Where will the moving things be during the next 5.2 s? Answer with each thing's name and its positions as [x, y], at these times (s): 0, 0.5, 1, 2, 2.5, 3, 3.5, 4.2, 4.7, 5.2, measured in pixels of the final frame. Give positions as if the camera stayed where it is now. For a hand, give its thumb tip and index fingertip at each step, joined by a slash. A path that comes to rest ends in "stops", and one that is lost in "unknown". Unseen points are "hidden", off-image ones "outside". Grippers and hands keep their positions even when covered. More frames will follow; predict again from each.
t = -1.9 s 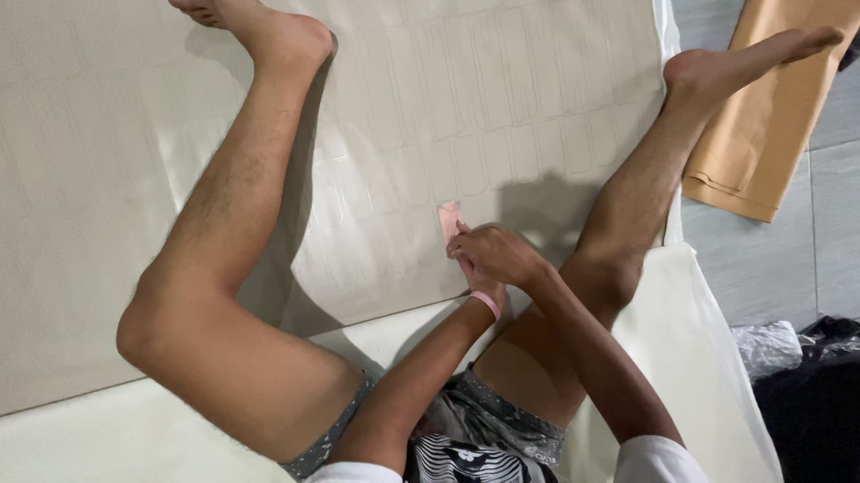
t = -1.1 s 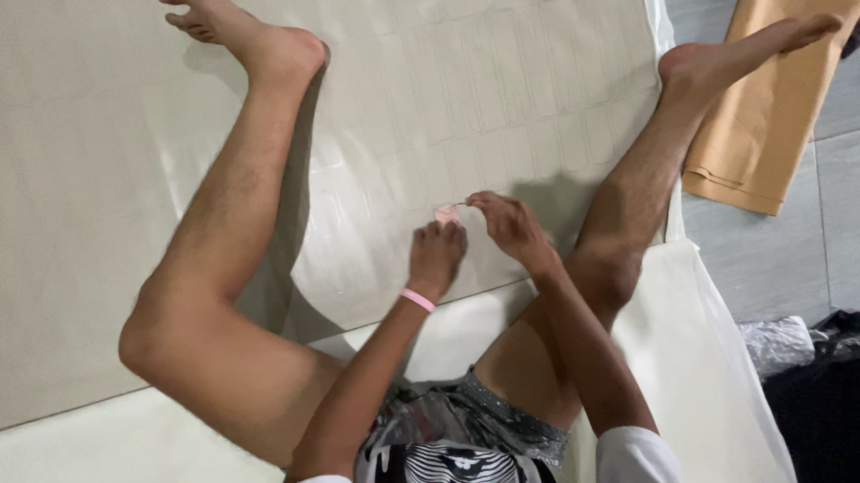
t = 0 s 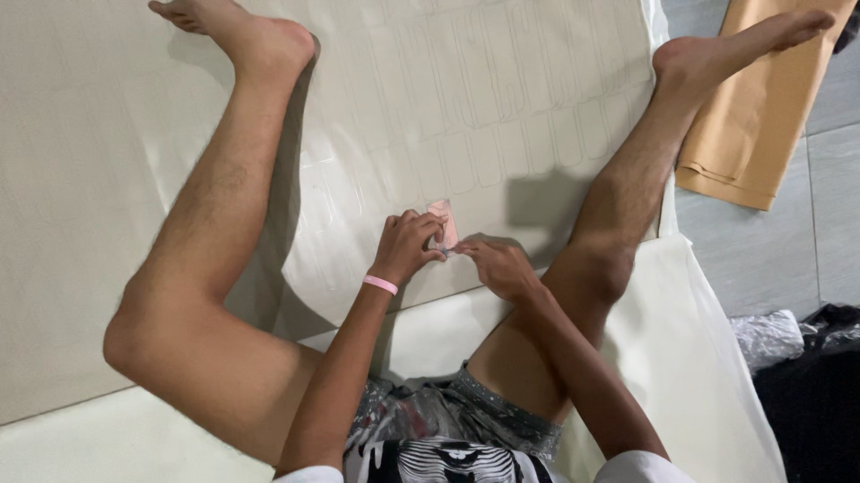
small pink template: [443, 227] [450, 220] [446, 217] [443, 214] [451, 215] [455, 220] [455, 205] [462, 218] [463, 218] [473, 214]
thin marking pen: [453, 251] hidden hidden hidden hidden hidden [471, 196] [480, 235] [472, 242] hidden
left hand: [443, 263]/[434, 243] [450, 254]/[450, 237] [421, 237]/[434, 221] [437, 240]/[432, 222] [485, 245]/[477, 217] [460, 239]/[466, 215] [461, 233]/[461, 218] [465, 247]/[456, 229] [465, 253]/[451, 235] [470, 248]/[468, 234]
right hand: [475, 253]/[459, 249] [467, 231]/[471, 203] [460, 245]/[460, 206] [457, 246]/[458, 207] [462, 244]/[452, 238] [459, 224]/[449, 195] [490, 208]/[479, 202] [500, 240]/[489, 236] [491, 246]/[477, 241] [494, 225]/[492, 210]

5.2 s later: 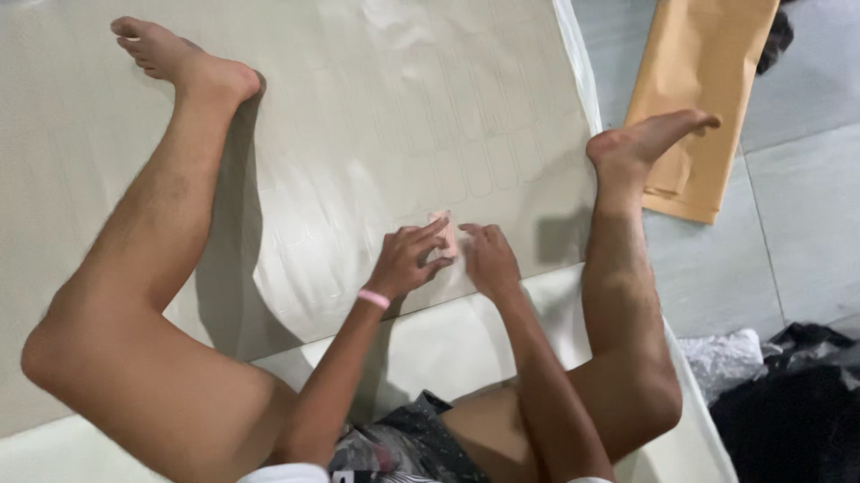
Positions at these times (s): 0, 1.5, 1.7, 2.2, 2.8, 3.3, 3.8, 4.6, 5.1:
small pink template: [443, 235] [389, 237] [388, 243] [383, 244] [382, 242] [391, 243] [394, 237] [381, 238] [381, 238]
thin marking pen: hidden hidden hidden hidden hidden [397, 208] hidden hidden [386, 266]
left hand: [443, 268]/[440, 254] [72, 157]/[54, 130] [287, 258]/[279, 236] [353, 264]/[367, 243] [356, 264]/[368, 241] [411, 266]/[401, 243] [400, 266]/[410, 239] [381, 264]/[376, 244] [378, 263]/[371, 248]
right hand: [466, 245]/[464, 229] [398, 266]/[403, 231] [396, 273]/[397, 236] [397, 273]/[395, 235] [396, 271]/[394, 233] [420, 225]/[409, 221] [387, 255]/[386, 249] [403, 235]/[394, 230] [396, 266]/[392, 267]

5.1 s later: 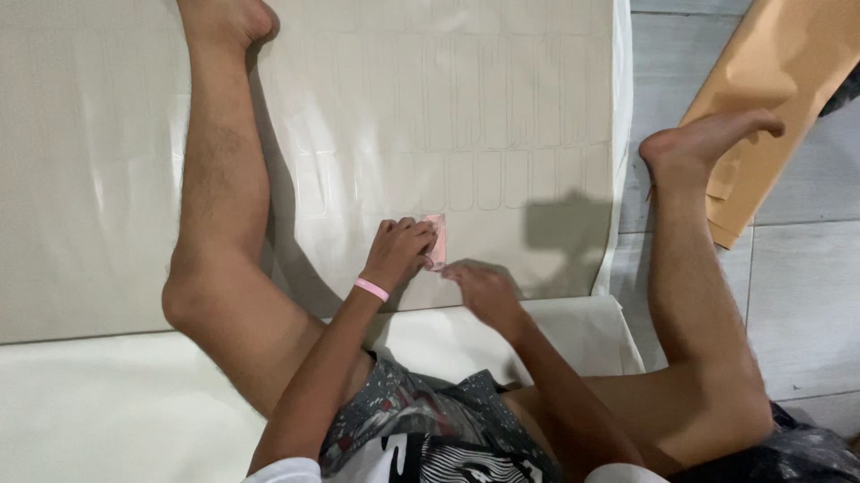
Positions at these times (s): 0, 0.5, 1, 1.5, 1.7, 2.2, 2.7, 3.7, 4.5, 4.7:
small pink template: [435, 241] [441, 241] [470, 254] [468, 243] [467, 239] [464, 239] [466, 240] [460, 237] stops
left hand: [429, 266]/[425, 250] [436, 268]/[434, 242] [460, 279]/[463, 255] [440, 241]/[444, 226] [438, 241]/[442, 226] [435, 240]/[438, 225] [429, 240]/[430, 226] unknown
right hand: [453, 273]/[447, 273] [466, 271]/[450, 264] [486, 259]/[490, 244] [472, 275]/[479, 234] [471, 273]/[478, 232] [470, 272]/[477, 231] [470, 272]/[477, 232] [465, 264]/[470, 228] stops

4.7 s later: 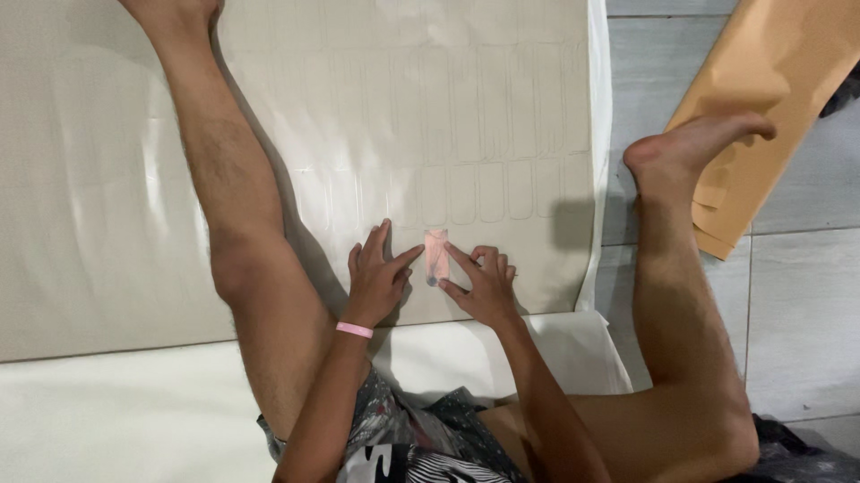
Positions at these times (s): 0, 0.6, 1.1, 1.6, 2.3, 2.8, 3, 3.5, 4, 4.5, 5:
small pink template: [437, 256] [436, 254] [434, 254] [431, 248] [433, 255] [429, 250] [427, 246] [430, 254] [429, 251] [431, 250] [464, 254]
thin marking pen: hidden hidden hidden hidden hidden [442, 234] [443, 234] [430, 288] [439, 276] [433, 277] hidden
left hand: [406, 272]/[420, 249] [404, 273]/[422, 249] [404, 273]/[422, 250] [447, 278]/[437, 243] [441, 283]/[452, 263] [445, 277]/[441, 263] [428, 274]/[433, 258] [422, 279]/[426, 262] [422, 289]/[426, 260] [424, 288]/[427, 259] [456, 287]/[459, 259]
right hand: [442, 287]/[448, 248] [441, 285]/[447, 246] [439, 286]/[445, 247] [457, 263]/[461, 239] [434, 272]/[433, 260] [460, 236]/[451, 232] [459, 251]/[450, 246] [443, 295]/[438, 291] [456, 284]/[449, 279] [449, 281]/[439, 276] [471, 275]/[478, 246]

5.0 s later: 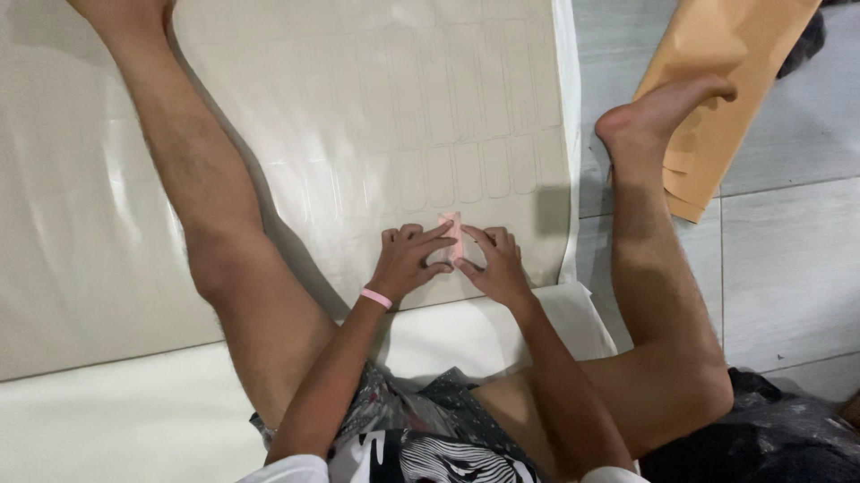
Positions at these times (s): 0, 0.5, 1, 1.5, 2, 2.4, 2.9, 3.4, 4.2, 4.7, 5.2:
small pink template: [453, 237] [444, 233] [444, 232] [440, 237] [439, 237] [443, 236] [447, 239] [446, 237] [443, 241] [450, 251] [450, 256]
thin marking pen: hidden hidden hidden hidden hidden [445, 215] [461, 270] [465, 248] hidden hidden hidden
left hand: [447, 271]/[448, 243] [410, 249]/[432, 233] [417, 250]/[433, 233] [441, 256]/[451, 236] [444, 258]/[453, 242] [466, 258]/[458, 240] [444, 260]/[446, 241] [445, 264]/[441, 245] [433, 271]/[434, 250] [426, 256]/[429, 240] [424, 243]/[425, 231]
right hand: [461, 259]/[466, 229] [452, 261]/[458, 226] [451, 261]/[456, 226] [467, 235]/[460, 227] [447, 251]/[442, 240] [463, 227]/[456, 217] [470, 272]/[461, 268] [481, 262]/[468, 258] [475, 249]/[473, 245] [456, 282]/[462, 237] [457, 291]/[458, 246]

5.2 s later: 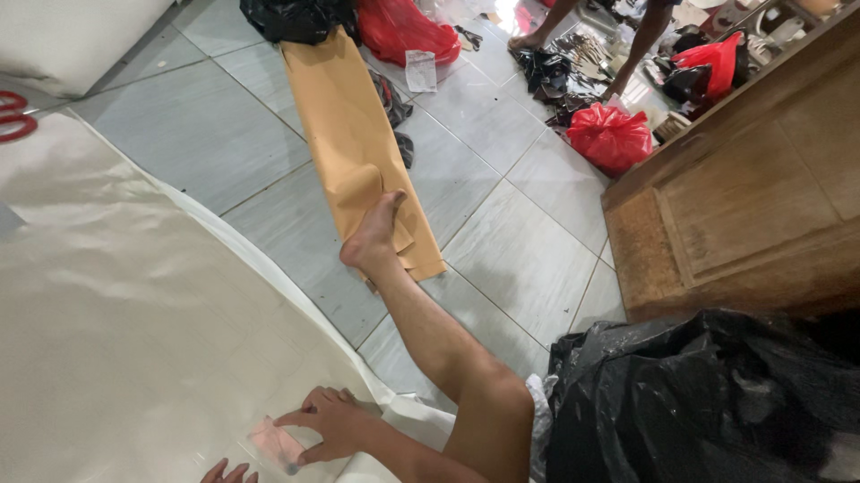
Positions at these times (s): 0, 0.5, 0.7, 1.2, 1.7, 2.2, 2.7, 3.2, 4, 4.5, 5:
small pink template: [275, 444] [281, 421] [274, 425] [270, 426] [266, 428] [278, 423] [285, 417] [274, 424] [262, 426] [262, 424] [264, 418]
thin marking pen: hidden hidden hidden hidden hidden [270, 384] [265, 392] [259, 400] [268, 429] [273, 449] [273, 448]
left hand: [254, 446]/[249, 434] [247, 458]/[243, 450] [245, 463]/[248, 441] [244, 473]/[259, 437] [245, 471]/[255, 440] [301, 431]/[286, 413] [304, 435]/[301, 413] [306, 426]/[290, 413] [272, 445]/[263, 436] [282, 458]/[260, 445] [275, 443]/[262, 442]
right hand: [303, 470]/[278, 428] [304, 444]/[287, 401] [299, 445]/[280, 403] [296, 447]/[276, 404] [293, 448]/[272, 406] [291, 382]/[283, 384] [284, 440]/[278, 440] [276, 388]/[263, 394] [298, 431]/[290, 440] [295, 432]/[281, 439] [297, 436]/[282, 444]

